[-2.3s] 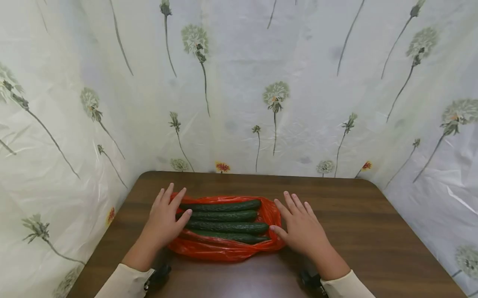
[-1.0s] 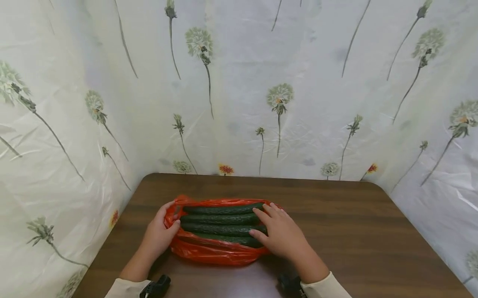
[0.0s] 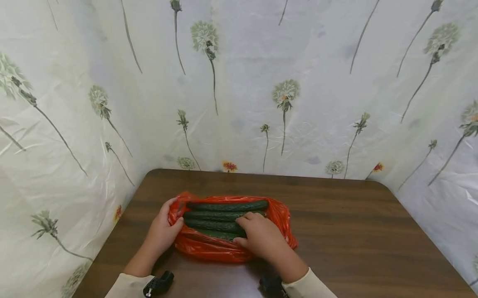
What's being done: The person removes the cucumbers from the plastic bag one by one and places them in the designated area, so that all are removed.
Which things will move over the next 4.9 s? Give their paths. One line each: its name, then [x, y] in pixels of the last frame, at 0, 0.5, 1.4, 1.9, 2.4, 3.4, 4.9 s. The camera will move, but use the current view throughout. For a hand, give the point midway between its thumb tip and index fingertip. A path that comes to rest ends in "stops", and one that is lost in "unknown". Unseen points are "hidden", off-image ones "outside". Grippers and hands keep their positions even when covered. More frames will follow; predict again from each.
green cucumber: [226, 236] [226, 236] [227, 238] [230, 235] [232, 230] [246, 219] [296, 211]
right hand: [244, 228] [240, 236] [242, 237] [244, 233] [248, 229] [268, 216] [310, 212]

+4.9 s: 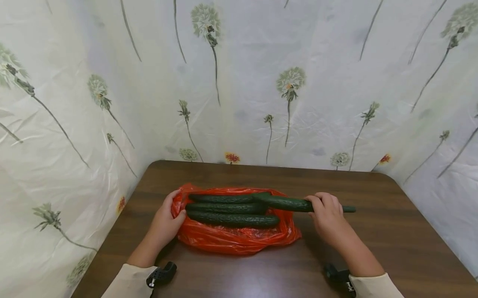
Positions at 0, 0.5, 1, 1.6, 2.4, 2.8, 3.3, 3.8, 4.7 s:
green cucumber: [300, 204] [319, 204] [334, 206] [343, 206] [343, 210] stops
right hand: [314, 205] [333, 206] [346, 208] [354, 206] [354, 209] [353, 209] [348, 206] [328, 199] [285, 196]

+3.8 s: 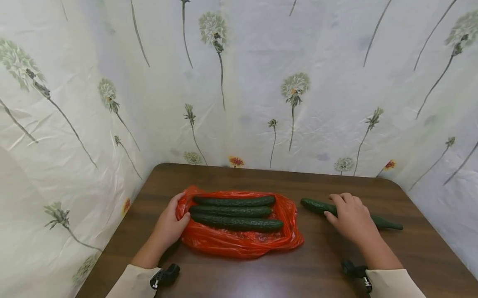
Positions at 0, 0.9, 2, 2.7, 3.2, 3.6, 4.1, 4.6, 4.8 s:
right hand: [332, 204] [289, 199] [252, 212] [238, 217] [234, 219] stops

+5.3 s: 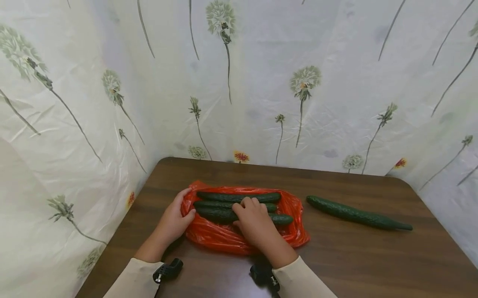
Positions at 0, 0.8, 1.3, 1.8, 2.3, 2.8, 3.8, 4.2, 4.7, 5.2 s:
green cucumber: [243, 217] [247, 211] [253, 211] [270, 211] [287, 212] [300, 215] [337, 224] [345, 228] [356, 233] [361, 233]
right hand: [242, 216] [249, 212] [261, 211] [275, 211] [285, 212] [297, 213] [329, 220] [337, 225] [346, 228] [351, 228]

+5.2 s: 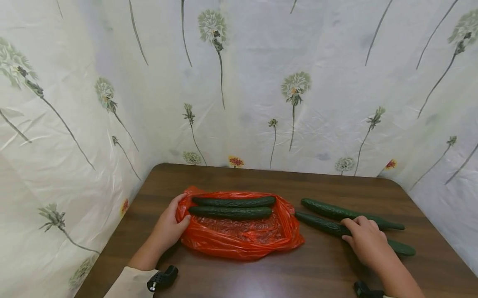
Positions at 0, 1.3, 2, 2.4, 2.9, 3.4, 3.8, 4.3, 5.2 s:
right hand: [345, 229] [351, 224] [350, 224] [348, 223] [343, 216] [324, 209] [306, 205] [291, 205] [276, 202]

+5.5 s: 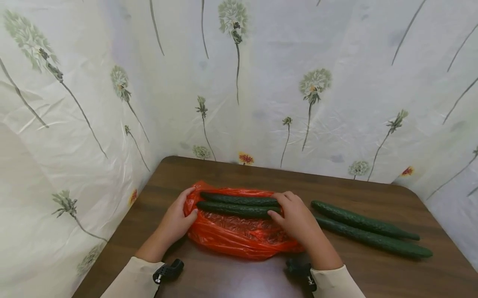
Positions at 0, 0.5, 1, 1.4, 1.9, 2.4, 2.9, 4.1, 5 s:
green cucumber: [239, 210] [239, 210] [239, 210] [239, 210] [239, 210] [239, 210] [239, 210] [240, 209] [248, 207]
right hand: [278, 203] [267, 203] [255, 203] [249, 202] [246, 201] [244, 204] [243, 208] [246, 207] [255, 205]

